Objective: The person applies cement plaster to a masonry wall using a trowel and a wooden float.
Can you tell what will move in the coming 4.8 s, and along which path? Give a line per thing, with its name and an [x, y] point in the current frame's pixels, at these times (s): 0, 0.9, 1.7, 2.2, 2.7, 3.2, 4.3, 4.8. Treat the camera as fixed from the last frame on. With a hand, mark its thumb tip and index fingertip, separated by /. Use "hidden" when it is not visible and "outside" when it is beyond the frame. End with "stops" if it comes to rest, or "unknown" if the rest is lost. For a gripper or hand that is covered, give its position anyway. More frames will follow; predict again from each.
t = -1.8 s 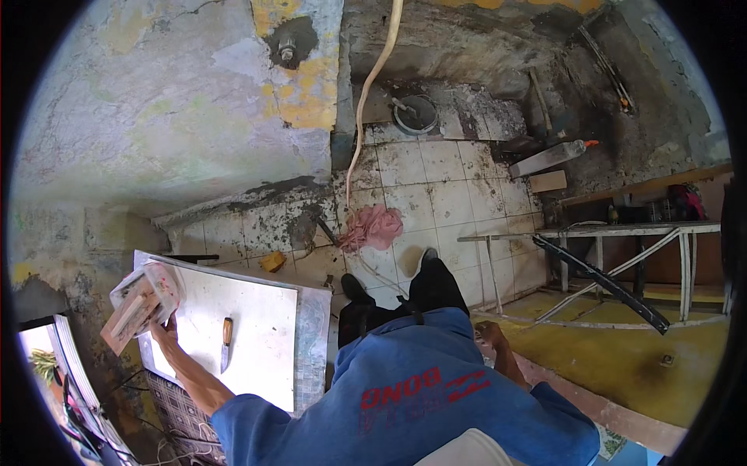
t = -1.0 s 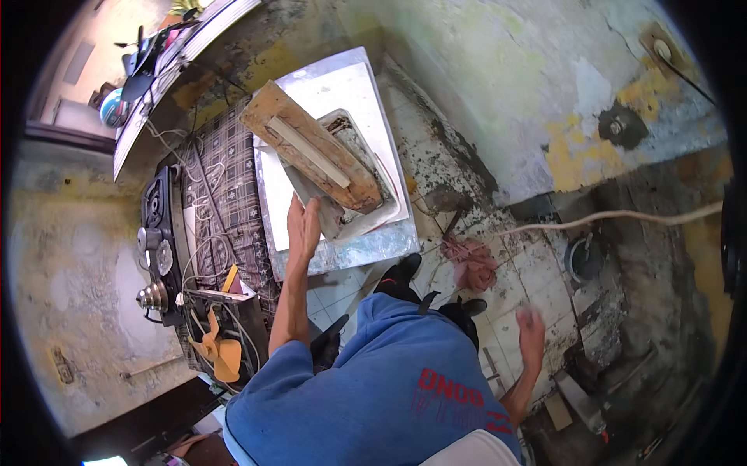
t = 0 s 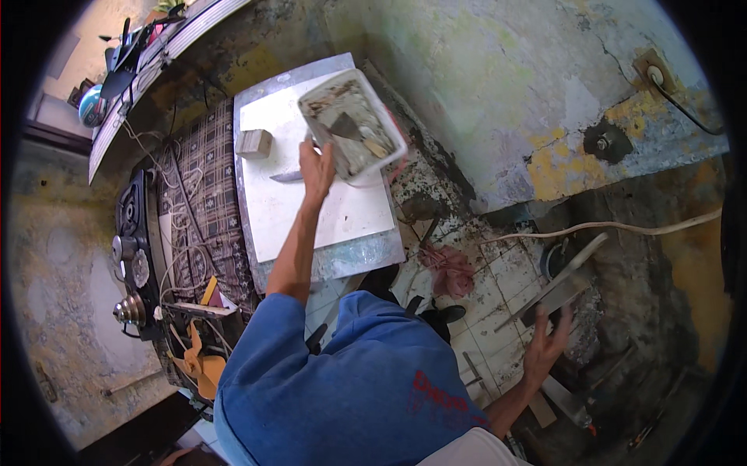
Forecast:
wooden plastering float: [558, 283] [547, 332] [610, 338] [605, 208] [576, 228] [540, 247] [530, 268] [537, 252]
white plastic tub: [351, 125] [318, 117] [318, 117] [318, 117] hidden hidden hidden hidden
pointed metal trowel: [561, 241] [561, 241] [561, 241] [561, 241] [561, 241] [560, 239] [559, 282] [574, 264]
left hand: [329, 143]/[320, 142] [425, 197]/[428, 201] [617, 313]/[608, 331] [618, 202]/[597, 191] [580, 218]/[573, 228] [546, 248]/[538, 245] [534, 266]/[529, 266] [541, 250]/[537, 249]
right hand: [546, 311]/[563, 298] [541, 349]/[551, 341] [590, 357]/[603, 342] [621, 330]/[621, 325] [558, 350]/[556, 348] [555, 240]/[559, 233] [554, 295]/[558, 293] [564, 276]/[567, 278]

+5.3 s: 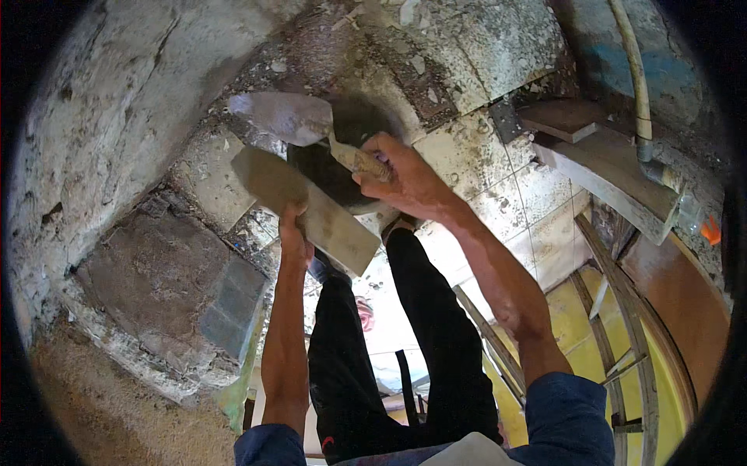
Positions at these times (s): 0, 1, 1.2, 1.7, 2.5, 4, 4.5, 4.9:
wooden plastering float: [306, 210] [390, 117] [400, 107] [401, 114] [289, 149] [160, 290] [197, 269] [278, 289]
pointed metal trowel: [309, 128] [515, 98] [493, 102] [464, 109] [459, 109] hidden [461, 164] [470, 102]
left hand: [299, 206]/[306, 195] [396, 122]/[387, 110] [405, 118]/[397, 106] [405, 117]/[404, 112] [303, 155]/[300, 150] [160, 297]/[162, 276] [200, 298]/[194, 274] [269, 312]/[256, 275]
right hand: [360, 185]/[366, 161] [529, 147]/[534, 126] [503, 139]/[505, 125] [474, 135]/[475, 130] [494, 166]/[485, 165] unknown

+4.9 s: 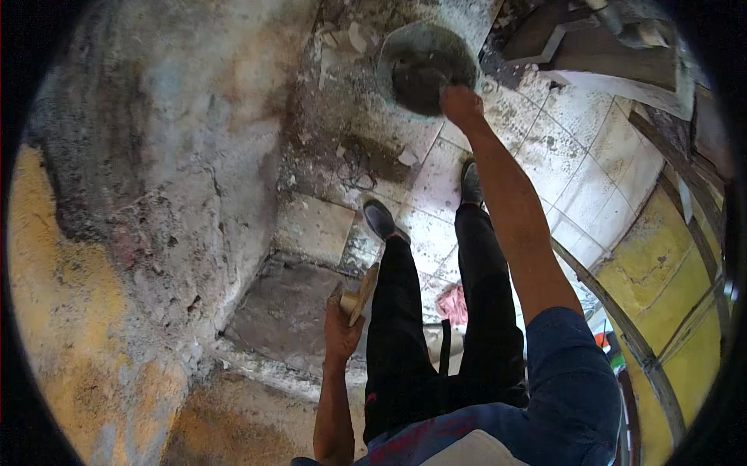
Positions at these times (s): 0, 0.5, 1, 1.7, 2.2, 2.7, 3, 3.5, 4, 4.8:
wooden plastering float: [361, 298] [341, 298] [326, 283] [305, 292] [305, 332] [353, 299] [348, 311] [337, 305] [321, 290] [281, 319]
pointed metal trowel: [441, 84] [423, 102] [441, 87] hidden [295, 193] [442, 82] [425, 97] [420, 108] [473, 51] hidden
left hand: [358, 315]/[343, 294] [347, 315]/[328, 294] [329, 315]/[309, 297] [308, 321]/[286, 302] [309, 340]/[295, 334] [361, 322]/[340, 300] [357, 330]/[336, 313] [350, 323]/[330, 306] [330, 319]/[310, 303] [296, 340]/[277, 328]
right hand: [446, 100]/[449, 102] [438, 108]/[446, 105] [477, 125]/[461, 124] unknown

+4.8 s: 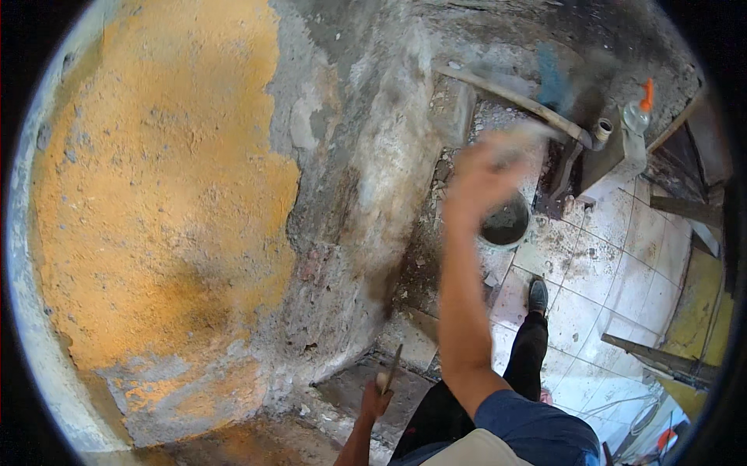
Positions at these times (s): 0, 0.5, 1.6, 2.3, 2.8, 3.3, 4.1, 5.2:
wooden plastering float: [390, 372] [408, 388] [436, 368] [424, 342] [403, 351] [396, 400] [443, 390] [407, 350]
pointed metal trowel: [537, 134] [472, 262] [501, 230] [559, 183] [613, 175] [430, 288] [509, 232] [613, 154]
left hand: [397, 389]/[383, 380] [417, 403]/[406, 397] [438, 383]/[428, 376] [421, 364]/[408, 348] [404, 370]/[392, 354] [398, 411]/[386, 405] [450, 401]/[434, 391] [409, 372]/[396, 360]
right hand: [488, 146]/[522, 143] [477, 280]/[485, 273] [498, 240]/[502, 241] [565, 212]/[558, 208] [554, 176]/[567, 174] [433, 305]/[441, 296] [519, 233]/[521, 232] [599, 196]/[601, 184]

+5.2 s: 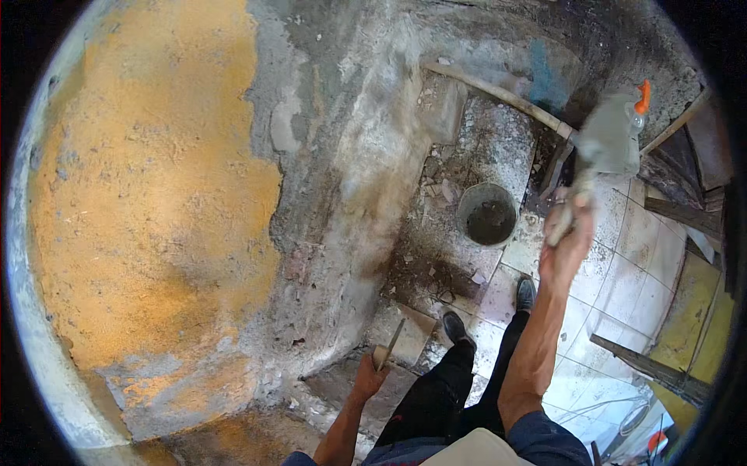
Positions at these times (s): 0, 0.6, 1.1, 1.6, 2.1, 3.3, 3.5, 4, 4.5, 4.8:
wooden plastering float: [388, 347] [366, 396] [439, 314] [474, 266] [472, 256] [409, 331] [390, 338] [366, 356] [366, 373] [369, 388]
pointed metal trowel: [599, 157] [338, 181] [503, 224] [485, 225] [491, 208] [496, 210] [491, 176] [577, 179] [315, 197] [342, 281]
left hand: [389, 369]/[377, 357] [375, 395]/[362, 390] [441, 318]/[436, 305] [476, 259]/[476, 257] [469, 250]/[473, 249] [409, 326]/[409, 321] [393, 338]/[394, 331] [367, 355]/[369, 345] [357, 369]/[358, 363] [370, 383]/[367, 375]
right hand: [581, 202]/[585, 188] [342, 236]/[355, 215] [509, 251]/[515, 243] [500, 233]/[500, 229] [503, 227]/[501, 222] [510, 230]/[500, 232] [492, 216]/[482, 212] [555, 221]/[547, 209] [319, 242]/[331, 224] [354, 318]/[368, 301]

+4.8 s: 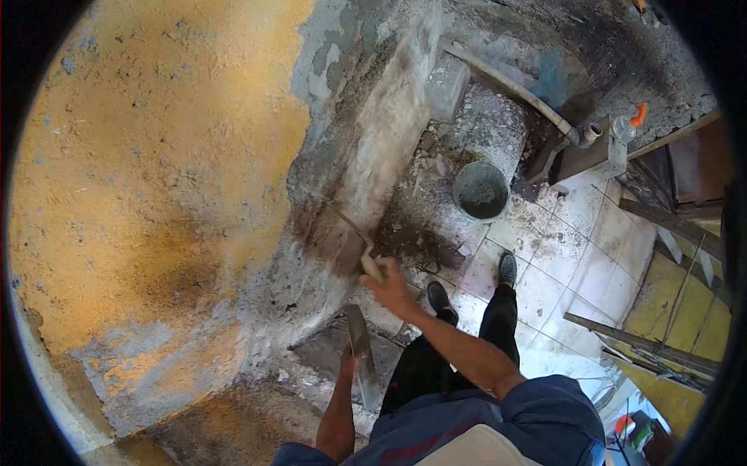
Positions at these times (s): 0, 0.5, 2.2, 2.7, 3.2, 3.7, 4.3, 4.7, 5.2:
wooden plastering float: [362, 355] [429, 282] [378, 321] [361, 339] [356, 351] [456, 264] [475, 233] [441, 251] [402, 301]
pointed metal trowel: [354, 236] [494, 193] [546, 177] [540, 184] [404, 238] [490, 192] [482, 209] [491, 200] [536, 156]
left hand: [364, 350]/[359, 342] [433, 279]/[431, 271] [379, 321]/[375, 306] [363, 339]/[360, 327] [358, 349]/[353, 340] [459, 260]/[456, 254] [474, 225]/[475, 227] [440, 244]/[439, 242] [409, 299]/[402, 285]
right hand: [367, 276]/[378, 259] [507, 217]/[508, 210] [537, 211]/[529, 199] [481, 182]/[507, 177] [405, 272]/[411, 268] [503, 204]/[500, 197] [494, 218]/[495, 217] [510, 216]/[508, 215] [538, 185]/[527, 181]

